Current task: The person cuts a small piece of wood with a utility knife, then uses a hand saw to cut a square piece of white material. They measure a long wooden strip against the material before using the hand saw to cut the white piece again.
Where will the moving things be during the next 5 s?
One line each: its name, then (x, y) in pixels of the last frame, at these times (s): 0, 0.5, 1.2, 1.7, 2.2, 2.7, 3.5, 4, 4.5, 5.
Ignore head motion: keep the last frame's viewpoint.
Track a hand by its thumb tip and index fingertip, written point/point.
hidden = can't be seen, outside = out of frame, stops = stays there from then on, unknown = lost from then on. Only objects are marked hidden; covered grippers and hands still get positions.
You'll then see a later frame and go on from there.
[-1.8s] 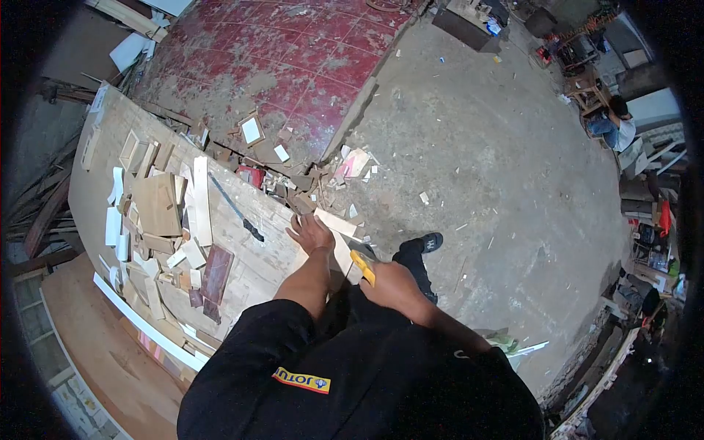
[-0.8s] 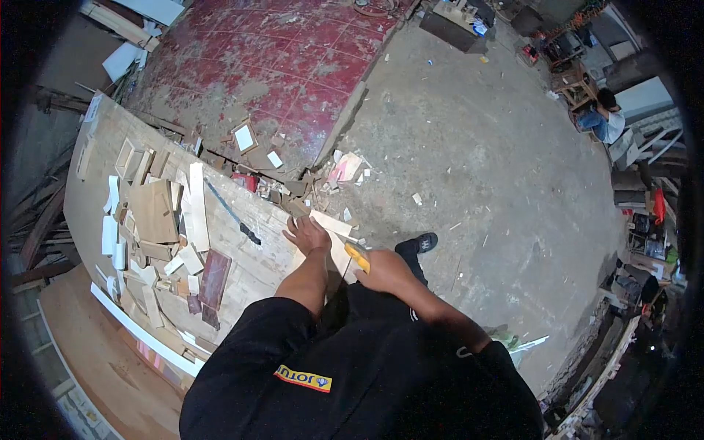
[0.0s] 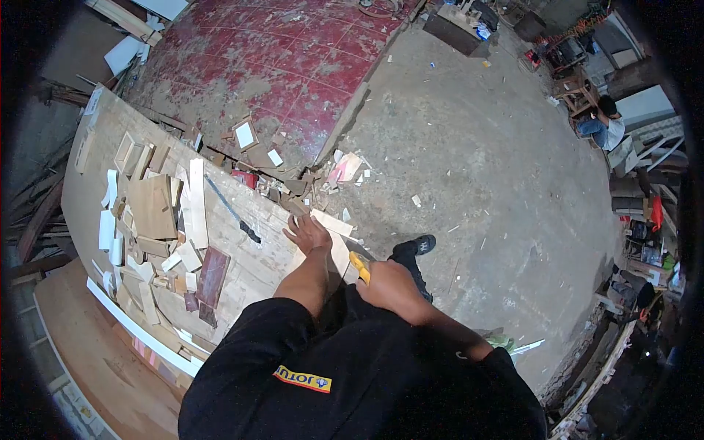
hand saw with yellow handle: (357, 258) (361, 256) (372, 257) (412, 242) (430, 248) (440, 251) (442, 250) (401, 311) (418, 297) (433, 262)
square white-faced board: (334, 250) (336, 250) (333, 250) (334, 251) (332, 255) (328, 268) (353, 291) (405, 268) (432, 262) (408, 271)
left hand: (313, 217)/(308, 214) (314, 217)/(309, 216) (314, 218)/(311, 216) (314, 219)/(310, 214) (316, 220)/(305, 214) (365, 287)/(336, 255) (338, 315)/(333, 298) (387, 311)/(381, 292) (415, 300)/(409, 282) (411, 294)/(397, 270)
right hand: (361, 283)/(374, 279) (365, 274)/(379, 269) (374, 276)/(390, 268) (409, 260)/(425, 255) (436, 268)/(451, 264) (449, 271)/(461, 264) (462, 286)/(472, 278) (460, 334)/(467, 328) (468, 325)/(474, 316) (470, 307)/(478, 296)

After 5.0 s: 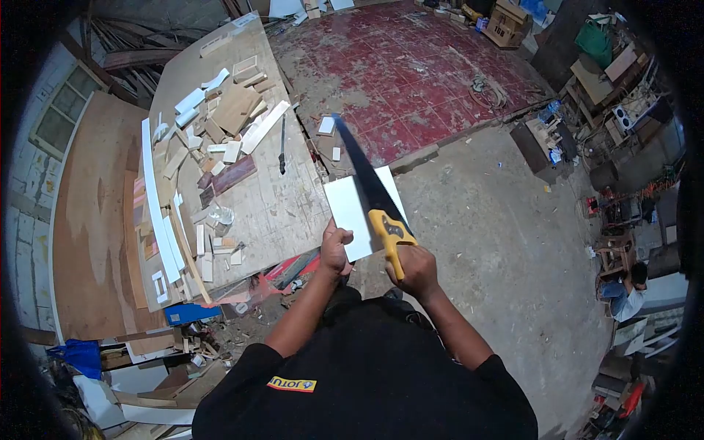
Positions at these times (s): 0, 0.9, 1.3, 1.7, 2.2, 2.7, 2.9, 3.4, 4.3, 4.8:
hand saw with yellow handle: (373, 191) (371, 175) (363, 179) (351, 188) (334, 203) (417, 187) (411, 176) (339, 193) (329, 184) (338, 194)
square white-faced board: (357, 214) (353, 203) (348, 200) (341, 199) (354, 196) (340, 215) (323, 233) (278, 229) (278, 217) (270, 196)
left hand: (348, 233)/(351, 211) (341, 223)/(342, 200) (338, 220)/(339, 197) (329, 218)/(329, 195) (329, 217)/(332, 198) (319, 222)/(320, 208) (302, 232)/(296, 222) (265, 223)/(264, 212) (278, 245)/(279, 210) (267, 204)/(277, 197)
right hand: (383, 263)/(395, 257) (381, 251)/(390, 245) (382, 252)/(392, 248) (374, 263)/(386, 255) (367, 278)/(375, 268) (420, 233)/(427, 235) (423, 226)/(429, 232) (370, 241)/(367, 241) (339, 232)/(338, 225) (347, 242)/(347, 237)

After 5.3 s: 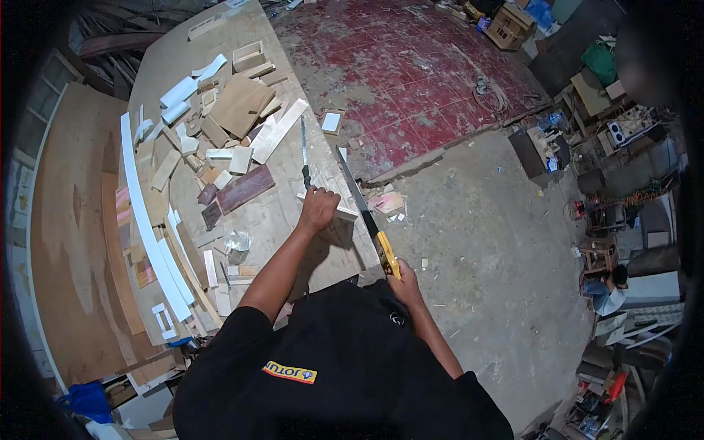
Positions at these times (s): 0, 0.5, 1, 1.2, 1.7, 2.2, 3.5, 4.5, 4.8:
hand saw with yellow handle: (368, 220) (360, 219) (347, 227) (347, 223) (341, 214) (329, 222) (353, 211) (401, 236) (397, 239)
square white-faced board: (334, 209) (333, 211) (329, 221) (324, 224) (321, 217) (319, 213) (320, 226) (325, 241) (326, 242)
left hand: (334, 204)/(333, 204) (332, 210)/(331, 209) (324, 230)/(325, 224) (320, 235)/(322, 228) (306, 225)/(311, 219) (300, 224)/(305, 219) (313, 240)/(316, 231) (351, 262)/(353, 236) (349, 242)/(348, 218)
right hand: (389, 274)/(388, 267) (382, 271)/(383, 265) (374, 277)/(376, 269) (371, 269)/(374, 261) (369, 265)/(371, 257) (372, 277)/(372, 270) (379, 254)/(380, 248) (408, 281)/(408, 279) (405, 283)/(405, 281)

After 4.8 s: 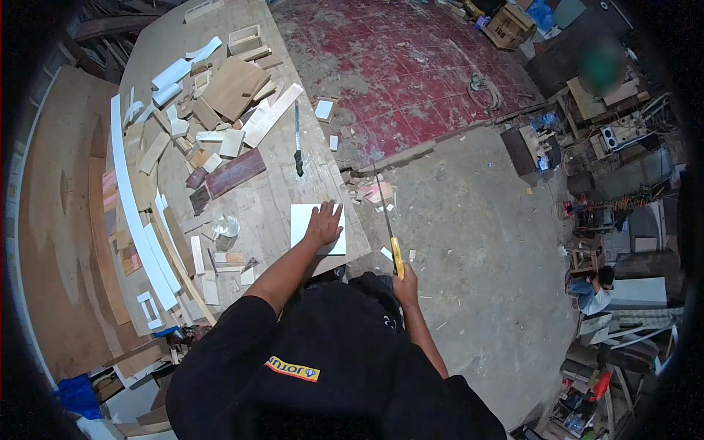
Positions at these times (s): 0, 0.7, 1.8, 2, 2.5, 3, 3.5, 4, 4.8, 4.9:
hand saw with yellow handle: (389, 228) (379, 225) (295, 221) (290, 210) (272, 194) (262, 194) (252, 199) stops
square white-faced board: (317, 229) (313, 232) (297, 244) (299, 242) (301, 240) (297, 242) (293, 236) (284, 229) stops
long wooden strip: (172, 244) (172, 244) (172, 244) (172, 244) (172, 244) (172, 244) (146, 247) (114, 250) (128, 168) (152, 170)
left hand: (341, 229)/(340, 205) (337, 230)/(335, 206) (288, 251)/(283, 252) (289, 263)/(282, 262) (297, 270)/(284, 258) (229, 280)/(224, 282) (200, 301)/(201, 299) (177, 307)/(185, 305) (181, 285)/(184, 288) (186, 288)/(185, 289)
right hand: (397, 272)/(397, 270) (391, 272)/(391, 270) (356, 241)/(353, 235) (344, 232)/(344, 222) (320, 202)/(320, 194) (318, 227)/(312, 203) (318, 249)/(296, 220) (292, 251)/(279, 217) (186, 196)/(181, 176) (187, 171)/(190, 148)

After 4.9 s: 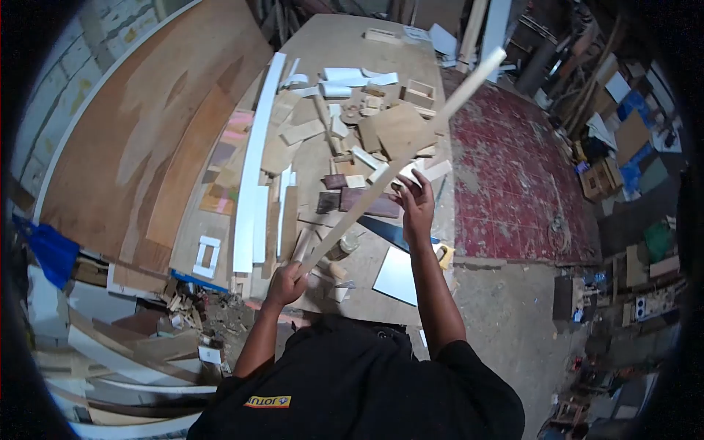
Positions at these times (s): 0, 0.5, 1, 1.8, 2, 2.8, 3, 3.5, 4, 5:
long wooden strip: (396, 167) (437, 216) (400, 248) (381, 263) (372, 260) (379, 265) (381, 265) (383, 264) (387, 260) (292, 254)
left hand: (307, 273)/(301, 272) (297, 286)/(288, 283) (267, 258)/(263, 257) (251, 261)/(252, 261) (241, 261)/(242, 256) (254, 263)/(255, 255) (256, 261)/(256, 255) (254, 258)/(252, 256) (233, 260)/(232, 262) (254, 242)/(264, 240)
right hand: (403, 187)/(411, 171) (472, 203)/(471, 199) (497, 236)/(491, 230) (470, 257)/(468, 256) (466, 255)/(463, 253) (473, 257)/(468, 254) (476, 258)/(471, 253) (473, 258)/(469, 254) (473, 260)/(470, 257) (393, 284)/(386, 284)

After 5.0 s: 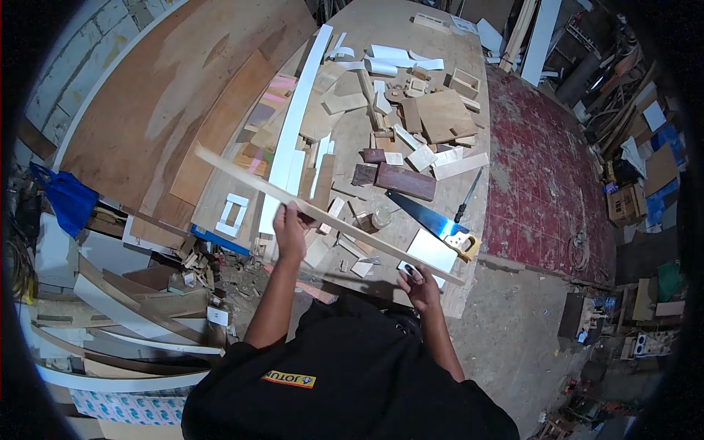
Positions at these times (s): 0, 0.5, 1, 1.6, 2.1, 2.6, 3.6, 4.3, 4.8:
long wooden strip: (328, 219) (262, 161) (312, 139) (338, 176) stops
thin white strip: (322, 159) (322, 159) (322, 159) (322, 159) (322, 159) (322, 159) (322, 159) (329, 170) (330, 174)
left hand: (289, 202)/(300, 201) (219, 109)/(226, 104) (306, 97)/(306, 94) (306, 195)/(294, 171) (304, 255)/(293, 241) (305, 239)/(292, 226) (272, 210)/(260, 207) (333, 210)/(325, 202) (327, 205)/(321, 203)
right hand: (421, 265)/(414, 265) (398, 288)/(395, 290) (420, 297)/(417, 300) (431, 296)/(436, 296) (422, 283)/(446, 262) (422, 283)/(438, 261) stops

